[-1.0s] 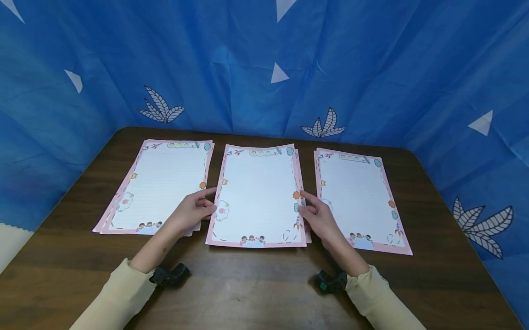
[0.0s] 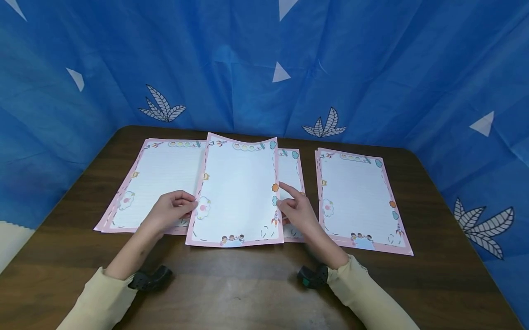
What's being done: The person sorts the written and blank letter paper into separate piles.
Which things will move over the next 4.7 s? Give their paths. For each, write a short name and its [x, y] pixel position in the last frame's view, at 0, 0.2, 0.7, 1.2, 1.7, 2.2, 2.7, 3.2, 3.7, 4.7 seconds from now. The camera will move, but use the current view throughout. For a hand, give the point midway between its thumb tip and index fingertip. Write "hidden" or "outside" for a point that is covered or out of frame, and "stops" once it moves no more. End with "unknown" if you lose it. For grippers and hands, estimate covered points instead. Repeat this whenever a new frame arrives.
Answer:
pink-bordered letter paper sheet: [239, 189] [234, 186] [226, 185] [199, 177] [167, 173] [161, 184] [164, 181] [165, 182] stops
left hand: [193, 203] [188, 202] [176, 196] [148, 195] [113, 191] [104, 193] [108, 191] [108, 192] [109, 192] [137, 184]
right hand: [277, 194] [271, 192] [267, 192] [239, 199] [206, 193] [198, 188] [199, 188] [201, 190] [190, 204] [246, 197]

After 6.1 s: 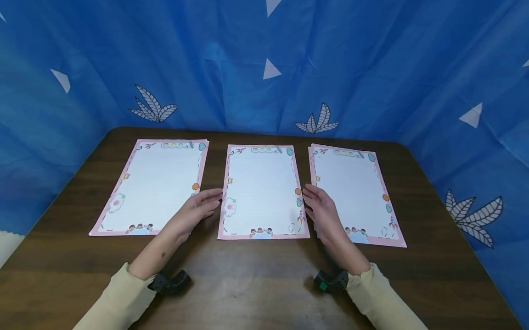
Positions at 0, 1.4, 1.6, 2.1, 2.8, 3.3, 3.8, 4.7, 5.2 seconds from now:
pink-bordered letter paper sheet: [263, 189] [263, 188] [264, 188] [264, 187] [263, 182] [264, 183] [263, 190] [259, 191] [251, 187]
right hand: [306, 192] [306, 196] [306, 196] [304, 197] [308, 197] [304, 201] [301, 201] [298, 202] [294, 197]

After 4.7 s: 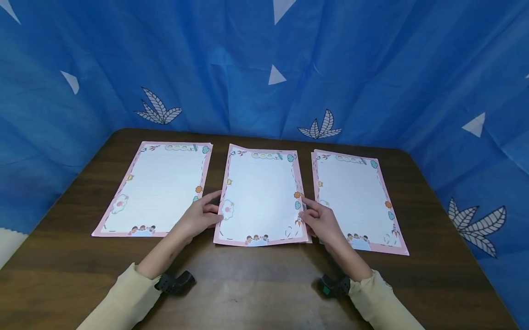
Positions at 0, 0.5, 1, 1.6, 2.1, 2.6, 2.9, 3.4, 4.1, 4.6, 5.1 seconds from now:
pink-bordered letter paper sheet: [262, 194] [254, 190] [229, 185] [188, 179] [168, 181] [163, 183] [164, 186] stops
left hand: [220, 205] [210, 202] [181, 198] [133, 196] [111, 198] [104, 201] [105, 204] [107, 205] [107, 200] [172, 188] [214, 203]
right hand: [301, 207] [297, 202] [270, 195] [226, 187] [200, 190] [196, 192] [196, 195] [197, 198] [211, 199] [259, 192] [300, 196]

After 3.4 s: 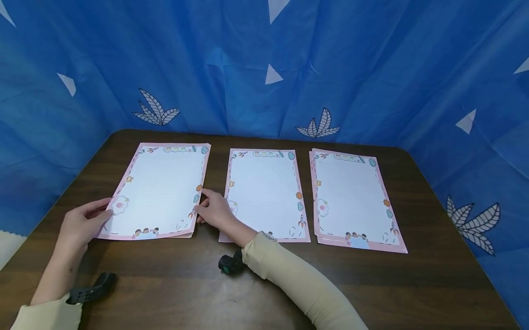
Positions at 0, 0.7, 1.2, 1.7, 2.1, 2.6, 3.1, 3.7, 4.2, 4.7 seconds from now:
left hand: [105, 206] [105, 202] [170, 189] [212, 204] [219, 202] [221, 203] [223, 208] stops
right hand: [195, 198] [209, 199] [257, 192] [298, 196] [304, 195] [308, 192] [304, 200] [301, 202] stops

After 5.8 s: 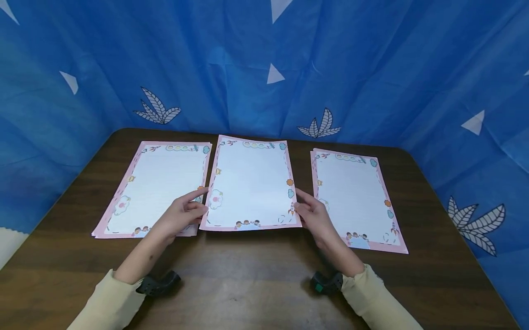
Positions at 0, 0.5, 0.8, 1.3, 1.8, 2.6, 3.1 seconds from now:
pink-bordered letter paper sheet: [252, 182] [230, 182] [219, 179] [185, 173] [162, 176] [164, 186] [165, 187]
left hand: [205, 200] [181, 197] [168, 195] [130, 196] [103, 199] [104, 206] [104, 208]
right hand: [294, 197] [272, 192] [258, 189] [223, 184] [199, 189] [195, 198] [197, 198]

